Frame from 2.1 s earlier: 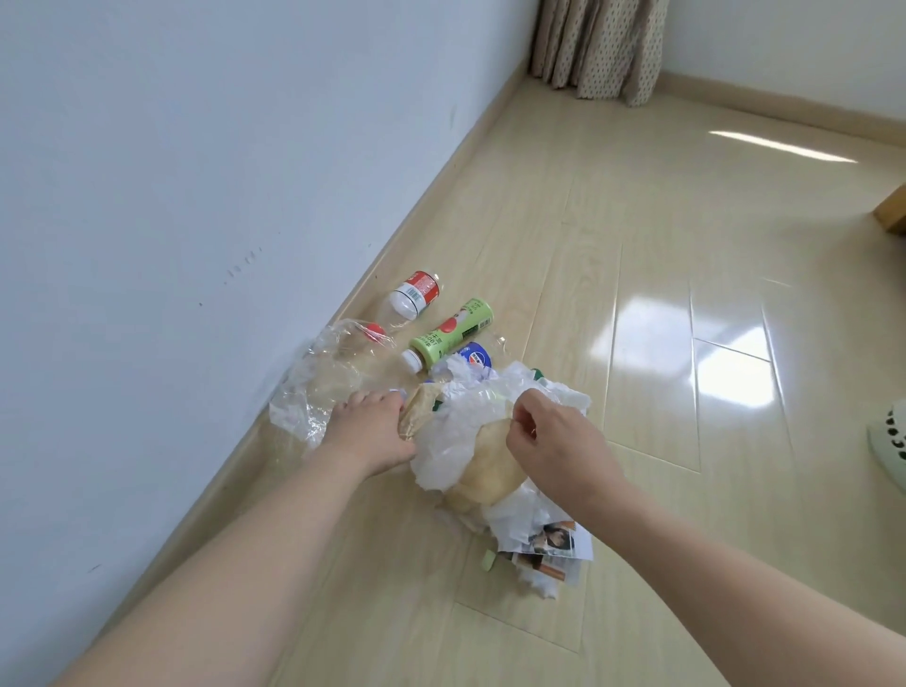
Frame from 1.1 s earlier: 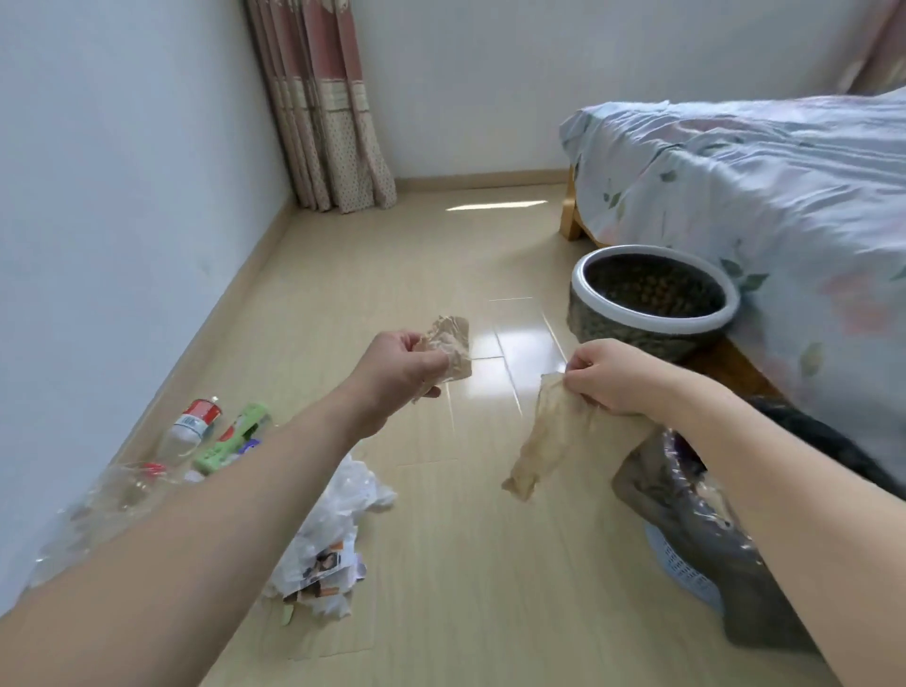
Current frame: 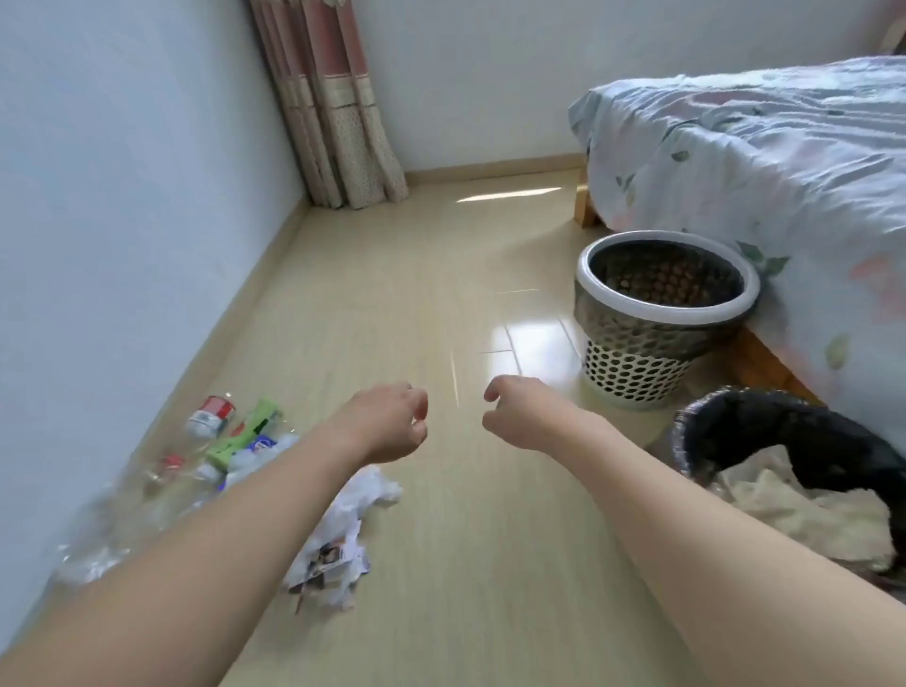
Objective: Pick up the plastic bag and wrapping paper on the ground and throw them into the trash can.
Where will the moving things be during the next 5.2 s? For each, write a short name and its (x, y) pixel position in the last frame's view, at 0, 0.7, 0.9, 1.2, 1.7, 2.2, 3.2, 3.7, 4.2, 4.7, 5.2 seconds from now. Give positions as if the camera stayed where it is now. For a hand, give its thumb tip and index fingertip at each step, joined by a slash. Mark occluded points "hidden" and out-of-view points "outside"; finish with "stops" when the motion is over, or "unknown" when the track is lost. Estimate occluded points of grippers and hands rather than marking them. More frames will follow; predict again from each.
clear shiny plastic film: (116, 513) (116, 513) (117, 505) (134, 546) (65, 510) (414, 356) (756, 526) (746, 534) (803, 524) hidden hidden
smooth white paper piece: (217, 539) (217, 539) (217, 539) (227, 536) (185, 505) (473, 385) hidden hidden (788, 504) stops
left hand: (423, 415)/(424, 413) (57, 590)/(49, 553) (90, 523)/(56, 491) (65, 534)/(80, 514) outside (342, 291)/(357, 275) (734, 466)/(729, 452) (712, 480)/(705, 482) (649, 376)/(649, 383) (237, 430)/(242, 421) (63, 628)/(79, 621)
right hand: (491, 411)/(486, 393) (187, 535)/(191, 505) (212, 532)/(209, 524) (227, 523)/(229, 527) (193, 480)/(199, 493) (481, 365)/(494, 398) (776, 532)/(767, 533) (760, 542)/(756, 537) (731, 421)/(712, 416) (314, 432)/(311, 410) (201, 519)/(198, 499)

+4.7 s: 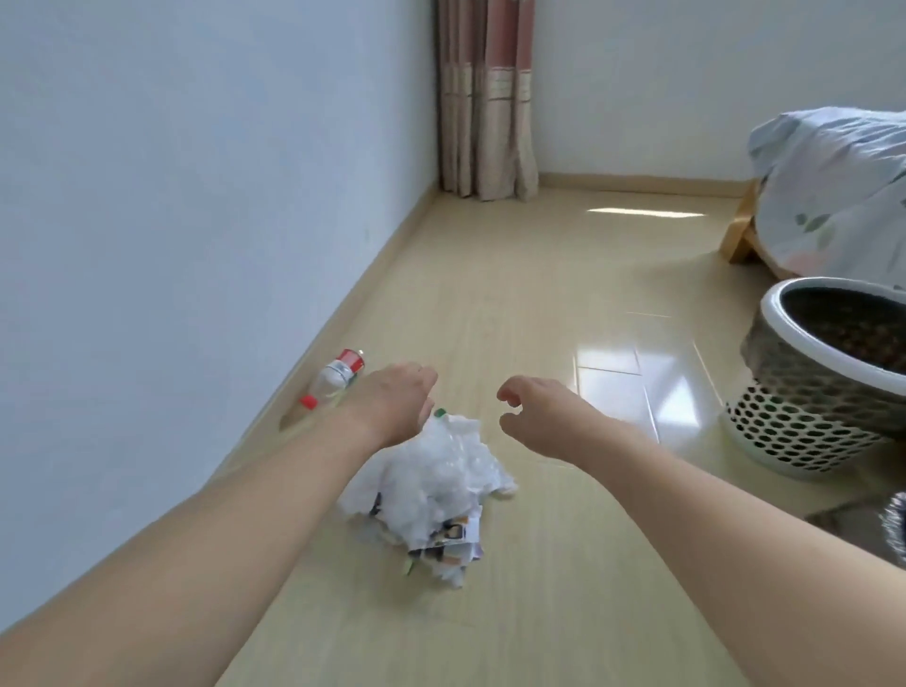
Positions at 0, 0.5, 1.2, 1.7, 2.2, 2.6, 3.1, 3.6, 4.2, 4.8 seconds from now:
crinkled translucent plastic bag: (446, 460) (446, 460) (426, 434) (378, 410) (594, 359) outside outside outside stops
tiny pinkish scrap: hidden (293, 493) (295, 477) (296, 465) (491, 369) outside hidden hidden hidden hidden
left hand: (428, 390)/(427, 382) (233, 521)/(243, 519) (296, 506)/(295, 512) (296, 465)/(292, 480) (487, 349)/(488, 348) outside outside (852, 415)/(853, 432) (326, 408)/(332, 417) (360, 465)/(348, 466)
right hand: (506, 411)/(497, 388) (362, 462)/(357, 442) (344, 456)/(347, 460) (366, 379)/(361, 386) (640, 285)/(605, 281) outside outside outside (417, 420)/(414, 386) (425, 445)/(420, 436)

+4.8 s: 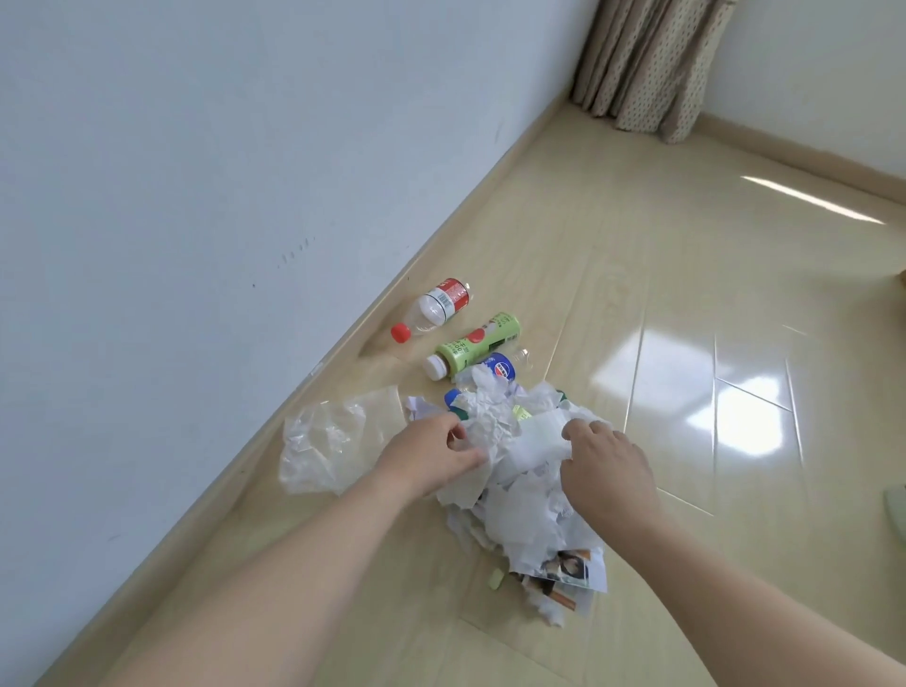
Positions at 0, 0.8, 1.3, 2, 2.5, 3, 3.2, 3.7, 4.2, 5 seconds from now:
crumpled white paper strip: (478, 446) (594, 411) outside outside hidden hidden hidden hidden hidden outside
small white paper piece: (580, 422) (771, 486) outside outside hidden hidden hidden hidden hidden outside
small lilac wrapper: (425, 411) (425, 411) (425, 411) (425, 411) (425, 411) (425, 411) (425, 411) (429, 413) (414, 376) outside
long flat white paper strip: (535, 442) (535, 442) (535, 442) (535, 442) (535, 442) (535, 442) (535, 442) (487, 475) (531, 404) outside
left hand: (486, 452)/(465, 444) (586, 399)/(590, 404) outside outside outside (477, 431)/(480, 436) (383, 455)/(389, 463) (411, 405)/(418, 391) (412, 373)/(412, 384) outside
right hand: (580, 455)/(568, 437) (783, 452)/(748, 463) outside outside outside (629, 480)/(608, 426) (554, 475)/(543, 435) (518, 441)/(508, 428) (564, 401)/(553, 403) outside

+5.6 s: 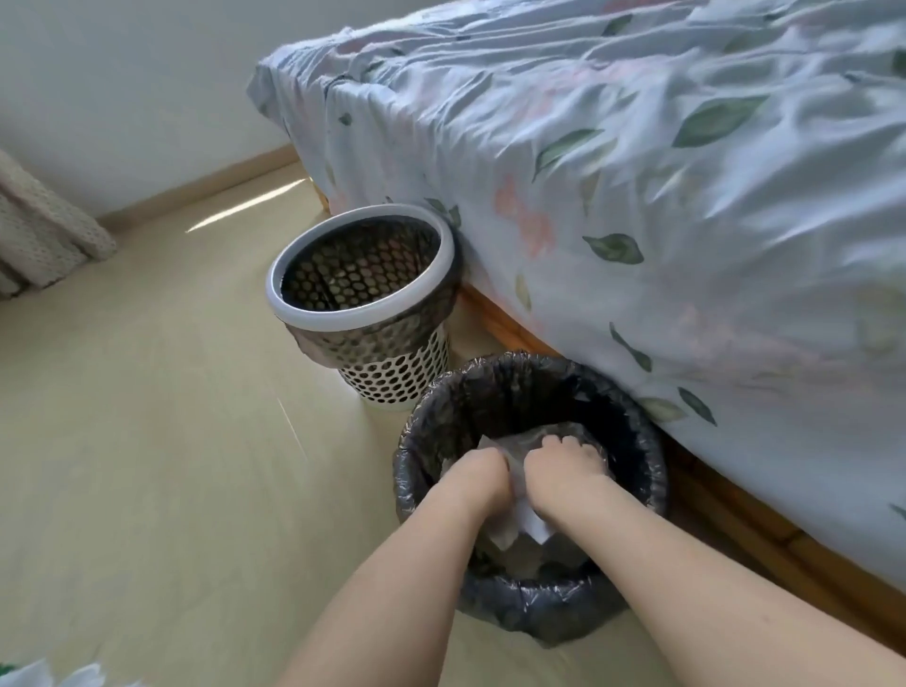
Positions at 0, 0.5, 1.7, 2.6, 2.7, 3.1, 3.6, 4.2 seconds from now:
long flat white paper strip: (527, 503) (553, 510) (553, 510) (553, 510) (553, 510) (553, 510) (553, 510) hidden
flat clear plastic pouch: hidden hidden outside outside outside outside (439, 485) (532, 509)
narrow green wrapper: hidden hidden outside outside outside (41, 559) (537, 566) (537, 566)
left hand: (503, 491)/(499, 478) (364, 390)/(381, 394) outside outside outside outside (462, 388)/(468, 401) (530, 534)/(510, 481)
right hand: (546, 484)/(539, 448) (446, 403)/(441, 379) outside outside outside (157, 432)/(176, 432) (575, 417)/(570, 419) (566, 485)/(559, 494)

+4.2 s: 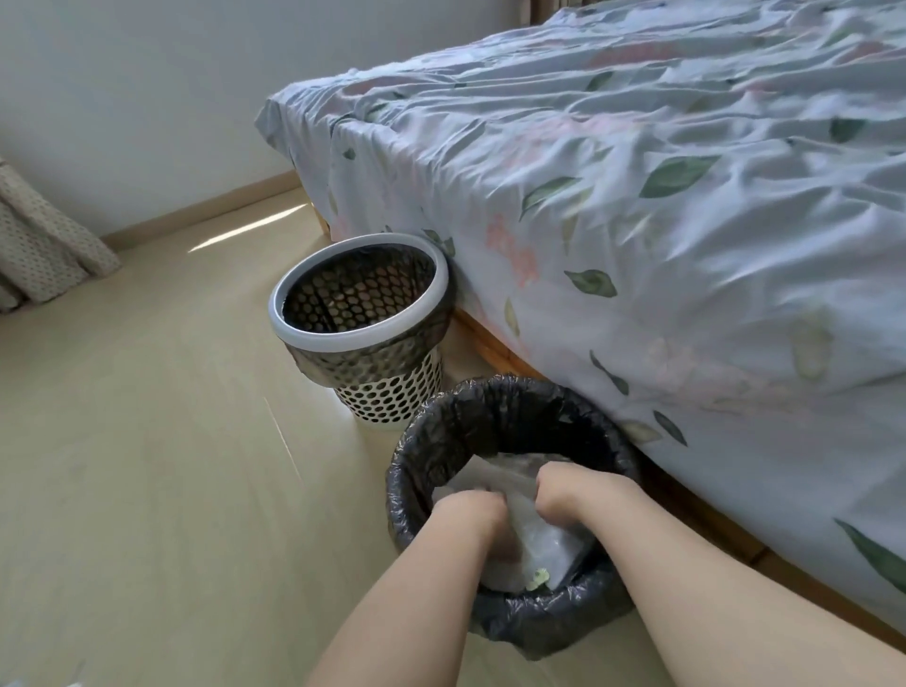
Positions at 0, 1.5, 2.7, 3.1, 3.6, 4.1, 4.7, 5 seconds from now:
flat clear plastic pouch: (517, 524) hidden hidden hidden hidden hidden (477, 554) (477, 554)
thin translucent scrap: hidden hidden hidden outside outside (102, 509) hidden hidden
left hand: (516, 550)/(497, 499) outside outside outside outside outside (364, 494)/(390, 487) (10, 662)/(63, 637)
right hand: (549, 502)/(544, 510) outside outside outside outside (101, 478)/(110, 474) (452, 440)/(470, 416) (152, 539)/(174, 502)

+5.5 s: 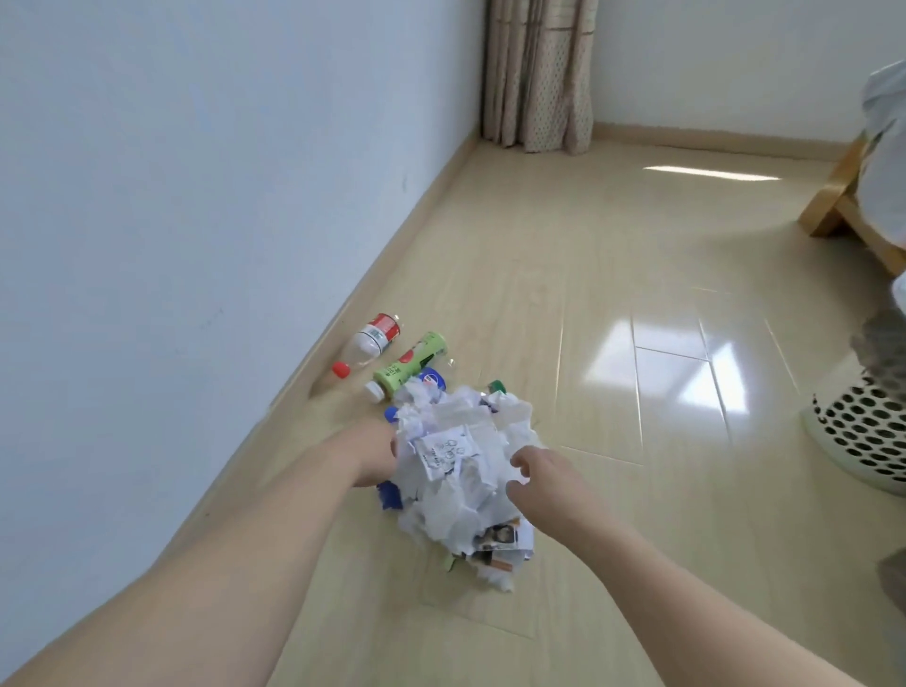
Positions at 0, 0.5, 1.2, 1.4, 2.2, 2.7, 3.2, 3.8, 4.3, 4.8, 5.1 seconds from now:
narrow white paper shred: hidden (484, 464) (541, 477) (568, 496) (634, 487) outside outside hidden hidden hidden hidden
square white paper scrap: hidden hidden hidden (455, 511) (469, 485) outside outside hidden hidden hidden hidden
ragged white tissue: (447, 514) (447, 514) (447, 514) (447, 514) (447, 514) (447, 514) (447, 514) (447, 514) (447, 514) (389, 580) (374, 558)
left hand: (378, 458)/(382, 465) (414, 475)/(416, 478) (402, 484)/(401, 496) (458, 535)/(444, 534) (443, 465)/(455, 476) outside outside (590, 421)/(595, 428) (388, 555)/(392, 544) (354, 555)/(349, 553) (342, 542)/(333, 541)
right hand: (514, 479)/(511, 457) (496, 458)/(489, 467) (552, 439)/(544, 444) (582, 455)/(572, 457) (650, 423)/(638, 432) outside outside (713, 437)/(691, 415) (456, 584)/(450, 564) (441, 590)/(434, 588) (415, 561)/(422, 573)

